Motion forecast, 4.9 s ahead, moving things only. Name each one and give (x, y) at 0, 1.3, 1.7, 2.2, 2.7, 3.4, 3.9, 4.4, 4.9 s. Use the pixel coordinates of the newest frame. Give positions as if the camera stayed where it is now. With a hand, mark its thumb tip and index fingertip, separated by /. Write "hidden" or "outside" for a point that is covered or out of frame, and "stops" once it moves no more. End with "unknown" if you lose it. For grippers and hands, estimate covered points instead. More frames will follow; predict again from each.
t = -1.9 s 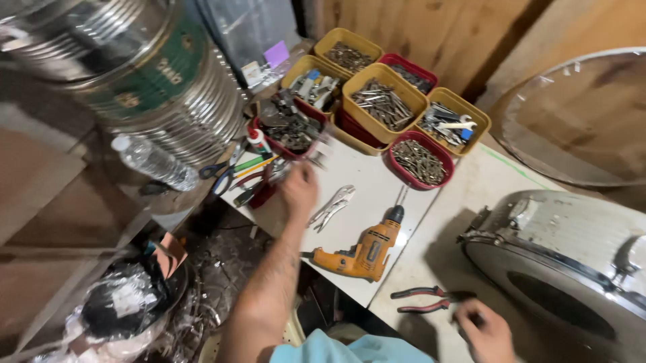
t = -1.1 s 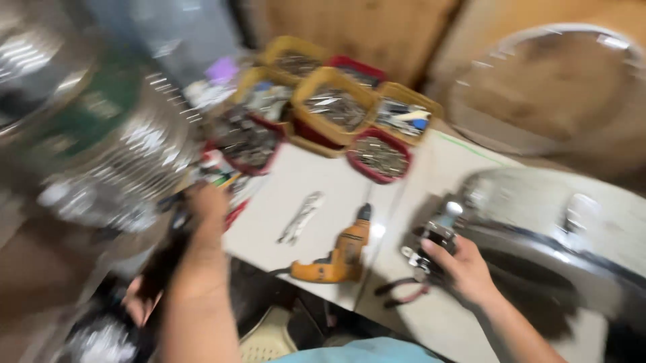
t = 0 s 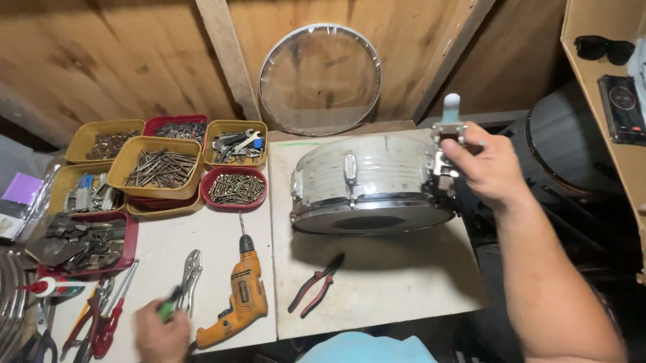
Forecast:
white snare drum: (371, 187) (387, 191) (390, 191) (396, 190) (404, 188) (414, 189) stops
chrome snare strainer: (447, 146) (401, 162) (402, 161) (401, 159) (401, 159) (408, 152) stops
green marker: (168, 309) (389, 126) (402, 129) (400, 124) (400, 124) (370, 184) (408, 302) (356, 239) (447, 163)
black marker cap: (176, 294) (387, 106) (399, 112) (396, 108) (396, 109) (349, 155) (395, 290) (450, 243) hidden
left hand: (181, 309)/(169, 308) (380, 141)/(385, 120) (385, 144)/(390, 123) (384, 139)/(385, 123) (389, 138)/(387, 123) (347, 190)/(334, 166) (383, 317)/(389, 288) (308, 238)/(290, 223) (417, 162)/(420, 143)
right hand: (443, 143)/(438, 137) (426, 153)/(428, 130) (427, 160)/(425, 151) (442, 158)/(439, 147) (438, 168)/(438, 159) (387, 278)/(378, 271) (387, 295)/(379, 280) (439, 247)/(437, 240) (442, 127)/(427, 125)

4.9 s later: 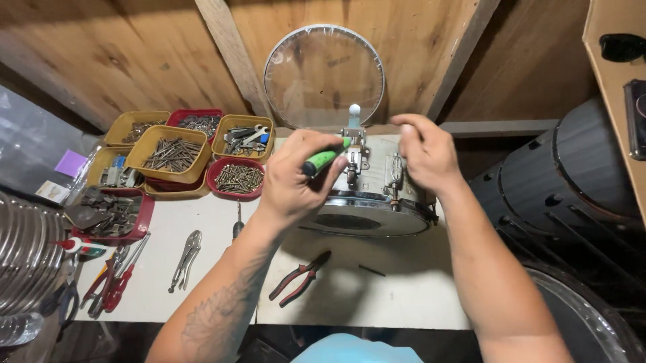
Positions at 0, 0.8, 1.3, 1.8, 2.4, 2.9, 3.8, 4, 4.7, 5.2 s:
chrome snare strainer: (354, 151) (354, 147) (354, 147) (353, 148) (353, 148) (355, 138) (355, 121) (355, 120) (352, 152) (354, 152)
green marker: (325, 158) (340, 186) (334, 182) (322, 181) (332, 132) (354, 146) (365, 147) (366, 145) (320, 138) (321, 143)
left hand: (342, 160)/(343, 142) (357, 199)/(358, 191) (343, 191)/(352, 185) (336, 186)/(340, 171) (349, 134)/(341, 120) (366, 158)/(363, 140) (371, 161)/(362, 145) (373, 159)/(364, 143) (338, 148)/(323, 136) (337, 154)/(322, 149)
right hand: (406, 130)/(392, 128) (368, 158)/(369, 148) (368, 160)/(367, 150) (362, 201)/(369, 174) (384, 139)/(378, 121) (362, 133)/(363, 125) (361, 131)/(359, 124) (361, 131)/(360, 124) stops

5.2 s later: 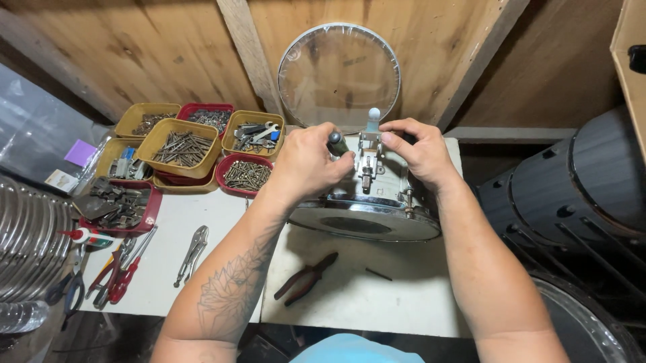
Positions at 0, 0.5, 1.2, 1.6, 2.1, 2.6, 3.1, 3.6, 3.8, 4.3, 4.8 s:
green marker: (337, 143) (347, 137) (302, 115) (343, 186) (325, 226) (298, 317) (204, 283) (90, 265) (84, 273) stops
black marker cap: hidden hidden (433, 123) (396, 164) (374, 223) (317, 305) (177, 272) (92, 252) (87, 254) stops
silver locking pliers: (193, 254) (193, 254) (193, 254) (193, 254) (193, 254) (193, 254) (193, 254) (193, 254) (193, 254) (195, 248) (146, 253)
long steel nail: (378, 274) (378, 274) (378, 274) (378, 274) (378, 274) (378, 274) hidden hidden hidden (372, 278) (384, 287)
left hand: (352, 154)/(336, 148) (360, 147)/(336, 146) (319, 128)/(319, 105) (354, 193)/(356, 169) (326, 237)/(329, 219) (310, 323)/(298, 325) (212, 292)/(211, 287) (104, 279)/(92, 263) (115, 270)/(103, 261) (216, 255)/(215, 244) (170, 251)/(172, 240)
right hand: (379, 133)/(380, 127) (379, 133)/(380, 126) (424, 136)/(426, 101) (392, 178)/(393, 113) (361, 236)/(344, 199) (319, 283)/(302, 259) (281, 268)/(286, 268) (363, 276)/(361, 261) (365, 277)/(364, 267) (383, 286)/(381, 277) (392, 293)/(387, 280)

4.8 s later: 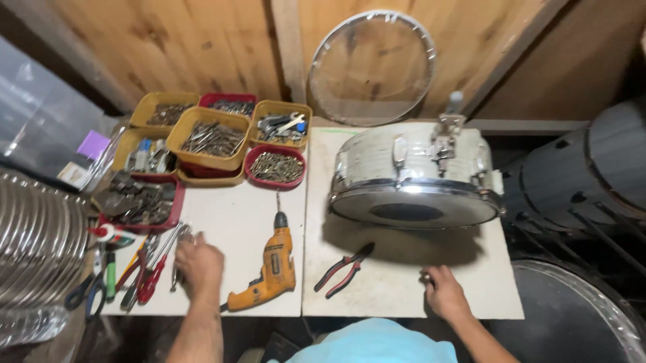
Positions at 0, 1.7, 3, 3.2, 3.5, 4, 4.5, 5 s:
chrome snare strainer: (446, 136) (166, 155) (213, 127) stops
long steel nail: (426, 276) (442, 293) (444, 123) (446, 124) (468, 119) (445, 122) (442, 126) (441, 125)
left hand: (209, 249)/(207, 237) (177, 161)/(171, 165) (339, 280)/(330, 256) (342, 296)/(334, 266) (339, 292)/(334, 266) (334, 293)/(334, 265) (331, 290)/(332, 264) (347, 295)/(338, 278)
right hand: (430, 282)/(423, 269) (438, 299)/(435, 290) (436, 133)/(437, 123) (435, 132)/(444, 119) (460, 121)/(461, 107) (432, 133)/(434, 126) (430, 137)/(432, 131) (429, 137)/(430, 130)

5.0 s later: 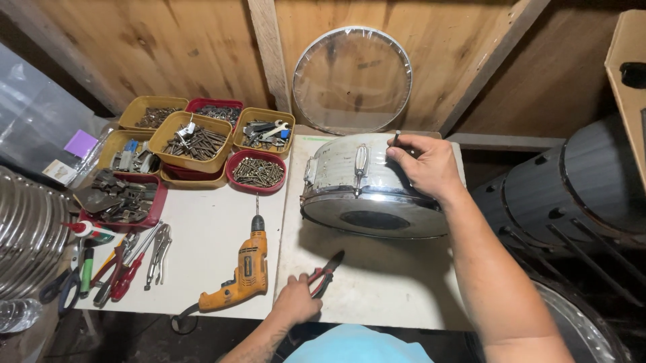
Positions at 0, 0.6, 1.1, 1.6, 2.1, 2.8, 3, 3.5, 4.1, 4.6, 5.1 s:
white snare drum: (376, 187) (376, 187) (376, 187) (376, 187) (376, 187) (376, 187) (376, 187) (376, 187) (384, 189) (411, 204) (337, 342)
red and black pliers: (324, 275) (353, 188) (372, 150) (384, 147) (377, 145) (376, 148) (376, 107) (357, 138) (336, 160) (320, 227) outside
long steel nail: (396, 139) (395, 141) (393, 141) hidden hidden hidden (389, 145) (393, 141) (414, 110) (446, 83) (273, 203)
left hand: (316, 302)/(309, 285) (341, 235)/(338, 184) (365, 193)/(362, 146) (367, 197)/(373, 146) (362, 193)/(378, 151) (359, 196)/(380, 153) (359, 175)/(375, 121) (356, 191)/(335, 126) (356, 202)/(341, 181) (373, 275)/(364, 239) outside
right hand: (390, 150)/(392, 143) (391, 151)/(388, 148) (389, 149)/(387, 149) (388, 153)/(387, 151) (388, 153)/(386, 151) (390, 153)/(387, 151) (388, 156)/(385, 151) (391, 151)/(389, 150) (410, 121)/(411, 119) (432, 106)/(434, 107) (276, 231)/(286, 232)

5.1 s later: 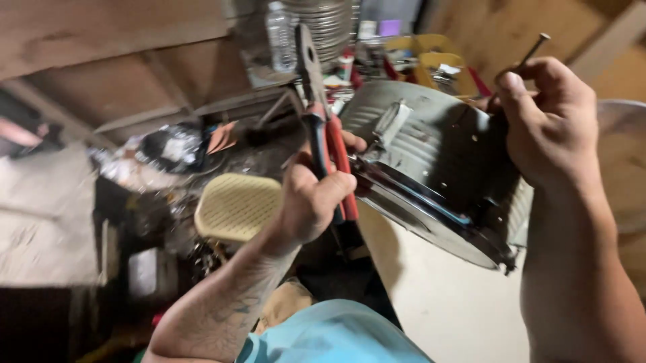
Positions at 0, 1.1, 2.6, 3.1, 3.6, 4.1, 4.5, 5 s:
white snare drum: (434, 171) (221, 173) (211, 171) (192, 181) (182, 182) stops
red and black pliers: (323, 123) (165, 175) (222, 101) (240, 140) (207, 152) (215, 143) (213, 140) (219, 142)
long steel nail: (531, 53) (241, 114) (192, 183) (216, 191) (221, 185) (225, 178) (217, 178) (217, 167)
left hand: (347, 177)/(337, 115) (176, 182)/(177, 171) (214, 129)/(213, 119) (222, 154)/(235, 141) (180, 166)/(203, 146) (193, 159)/(210, 135) (191, 157)/(207, 134) (195, 161)/(210, 137)
right hand: (506, 74)/(506, 83) (237, 126)/(240, 126) (183, 184)/(188, 189) (212, 190)/(213, 191) (214, 195)/(216, 194) (222, 184)/(222, 183) (211, 181)/(216, 176) (208, 178)/(206, 176)

